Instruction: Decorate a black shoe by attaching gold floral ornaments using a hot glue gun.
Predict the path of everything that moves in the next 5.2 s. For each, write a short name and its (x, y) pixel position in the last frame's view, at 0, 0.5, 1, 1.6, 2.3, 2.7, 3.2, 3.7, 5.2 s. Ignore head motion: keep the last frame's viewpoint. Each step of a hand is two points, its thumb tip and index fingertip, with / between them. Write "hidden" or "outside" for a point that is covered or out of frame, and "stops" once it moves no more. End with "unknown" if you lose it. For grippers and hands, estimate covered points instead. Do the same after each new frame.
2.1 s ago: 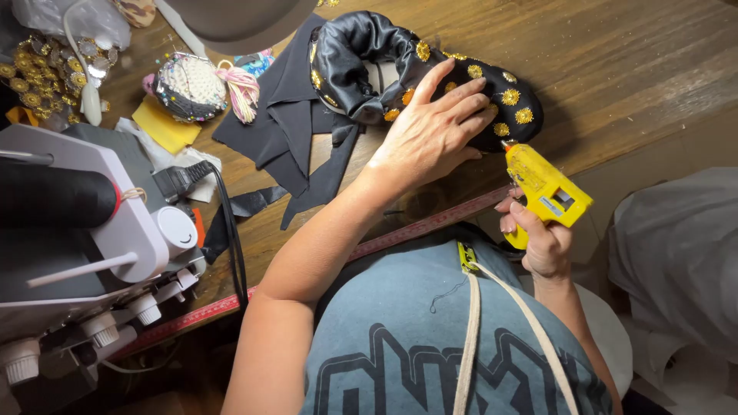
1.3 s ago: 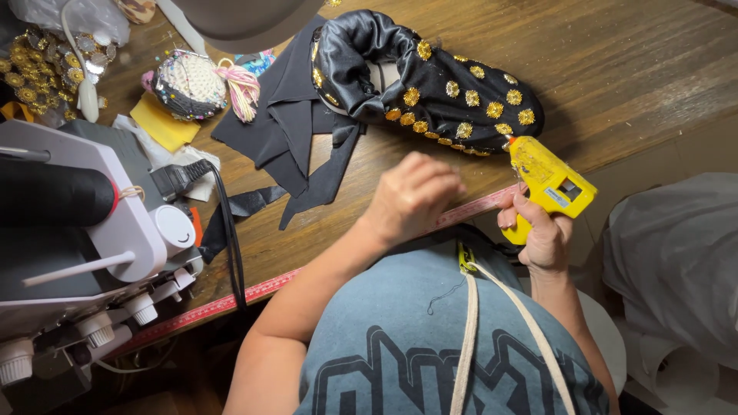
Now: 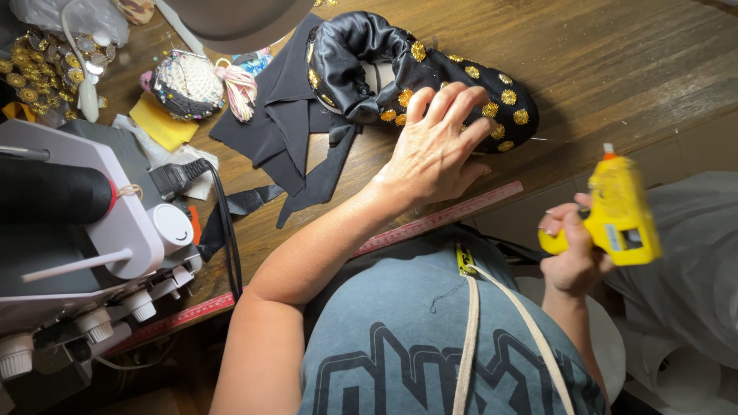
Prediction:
black shoe with gold floral ornaments: (422, 78) (420, 82) (419, 87) (419, 87) (427, 94) (416, 108) (415, 103) (418, 102) (434, 89)
yellow hot glue gun: (617, 213) hidden hidden (604, 70) (611, 60) (611, 60) (611, 60) (611, 60) (648, 64)
left hand: (482, 175)/(487, 127) (485, 174)/(477, 138) (313, 248)/(323, 260) (364, 313)/(365, 308) outside/(412, 75) (431, 103)/(416, 97) (442, 120)/(437, 100) (438, 131)/(433, 100) (437, 95)/(423, 112)

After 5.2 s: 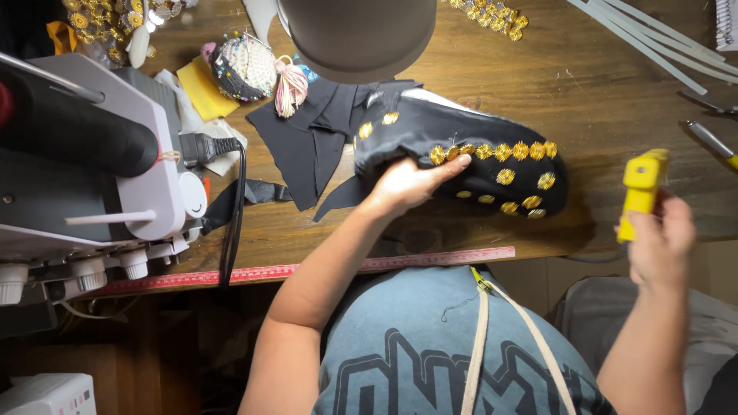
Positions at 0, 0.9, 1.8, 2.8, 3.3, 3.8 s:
black shoe with gold floral ornaments: (464, 150) (447, 152) (441, 154) (458, 152) (460, 157) (441, 163)
yellow hot glue gun: (642, 187) (559, 136) (535, 136) (602, 186) (698, 280) (699, 227)
left hand: (470, 162)/(447, 165) (453, 153)/(455, 151) (449, 157)/(433, 158) (448, 140)/(443, 120) (462, 149)/(462, 105) (348, 149)/(355, 136)
right hand: (633, 207)/(648, 196) (565, 157)/(544, 154) (532, 162)/(535, 176) (607, 212)/(593, 181) (736, 265)/(704, 258) (652, 217)/(671, 199)

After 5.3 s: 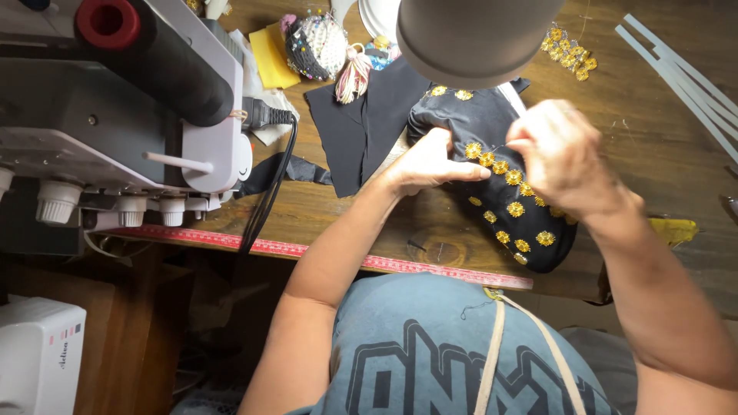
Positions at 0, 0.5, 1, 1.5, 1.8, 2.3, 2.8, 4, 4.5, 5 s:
left hand: (489, 174)/(487, 162) (481, 168)/(473, 158) (480, 164)/(456, 160) (485, 164)/(485, 155) (485, 166)/(489, 153) (484, 162)/(477, 161) (487, 159)/(487, 145) (485, 157)/(487, 145) (498, 170)/(496, 155) (500, 169)/(499, 153)
right hand: (526, 134)/(522, 143) (526, 154)/(530, 133) (499, 139)/(504, 147) (508, 143)/(504, 150) (555, 143)/(557, 152) (490, 144)/(494, 147) (654, 169)/(669, 185) (506, 146)/(511, 148) (608, 210)/(607, 185) (572, 200)/(559, 189)

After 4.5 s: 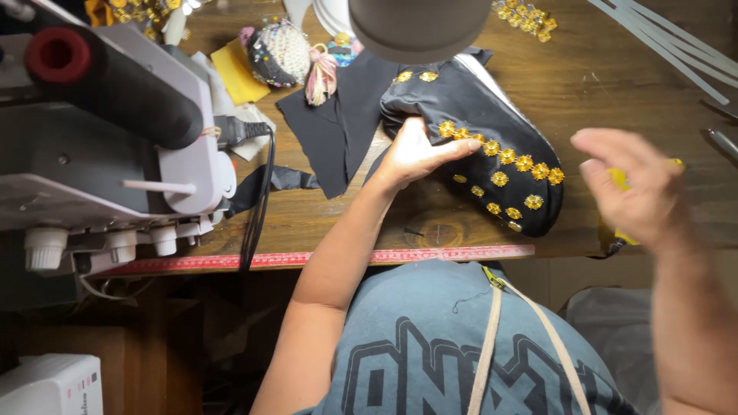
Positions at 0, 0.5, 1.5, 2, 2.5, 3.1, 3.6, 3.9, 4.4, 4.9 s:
black shoe with gold floral ornaments: (479, 144) (481, 145) (481, 133) (467, 138) (459, 139) (448, 158) (496, 154) (521, 150) (529, 128) (513, 127)
large black fabric scrap: (371, 71) (371, 71) (371, 71) (602, 86) (690, 79) outside stops
narrow pointed black fabric strip: hidden hidden hidden hidden (595, 78) (584, 77) (639, 97) (668, 106) stops
left hand: (476, 143)/(472, 129) (478, 141)/(475, 126) (536, 88)/(494, 112) (498, 108)/(465, 126) (490, 106)/(463, 123) (471, 139)/(438, 142) (513, 169)/(478, 154) (555, 200)/(529, 172) (512, 182)/(498, 186) (472, 187)/(462, 188)
right hand: (590, 163)/(585, 138) (554, 160)/(540, 151) (522, 200)/(530, 184) (645, 85)/(637, 88) unknown

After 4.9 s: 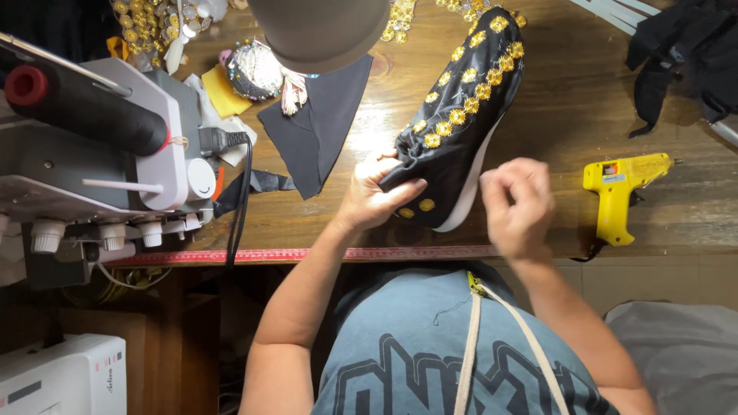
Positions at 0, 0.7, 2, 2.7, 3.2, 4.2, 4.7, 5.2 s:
black shoe with gold floral ornaments: (458, 124) (465, 164) (429, 185) (421, 187) (424, 192) (442, 174) (438, 176) (447, 179)
left hand: (422, 184)/(412, 185) (420, 217)/(408, 199) (382, 154)/(377, 145) (384, 202)/(362, 168) (393, 210)/(381, 189) (382, 124)/(379, 96) (374, 112)/(359, 105) (423, 180)/(397, 163)
right hand: (492, 176)/(493, 187) (475, 198)/(470, 199) (425, 172)/(413, 171) (408, 185)/(392, 173) (413, 185)/(389, 184) (428, 103)/(426, 112) (421, 95)/(432, 109) (415, 93)/(408, 86)

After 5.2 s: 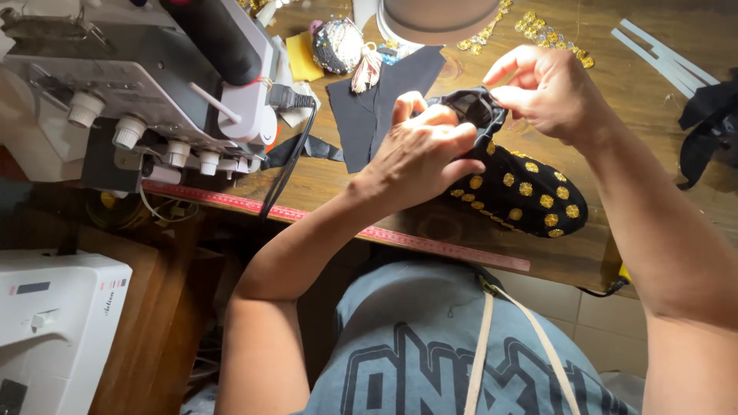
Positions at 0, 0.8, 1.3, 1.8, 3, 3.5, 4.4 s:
black shoe with gold floral ornaments: (502, 179) (489, 178) (487, 180) (479, 169) (470, 174) (490, 168) (517, 173)
left hand: (482, 172)/(461, 152) (415, 163)/(438, 149) (443, 156)/(433, 148) (455, 190)/(437, 147) (394, 199)/(407, 168) (426, 200)/(431, 161) (506, 89)/(492, 151)
right hand: (491, 95)/(487, 87) (481, 180)/(474, 137) (483, 157)/(474, 149) (490, 180)/(479, 181) (476, 194)/(483, 188) (509, 186)/(495, 179) (542, 237)/(594, 186)

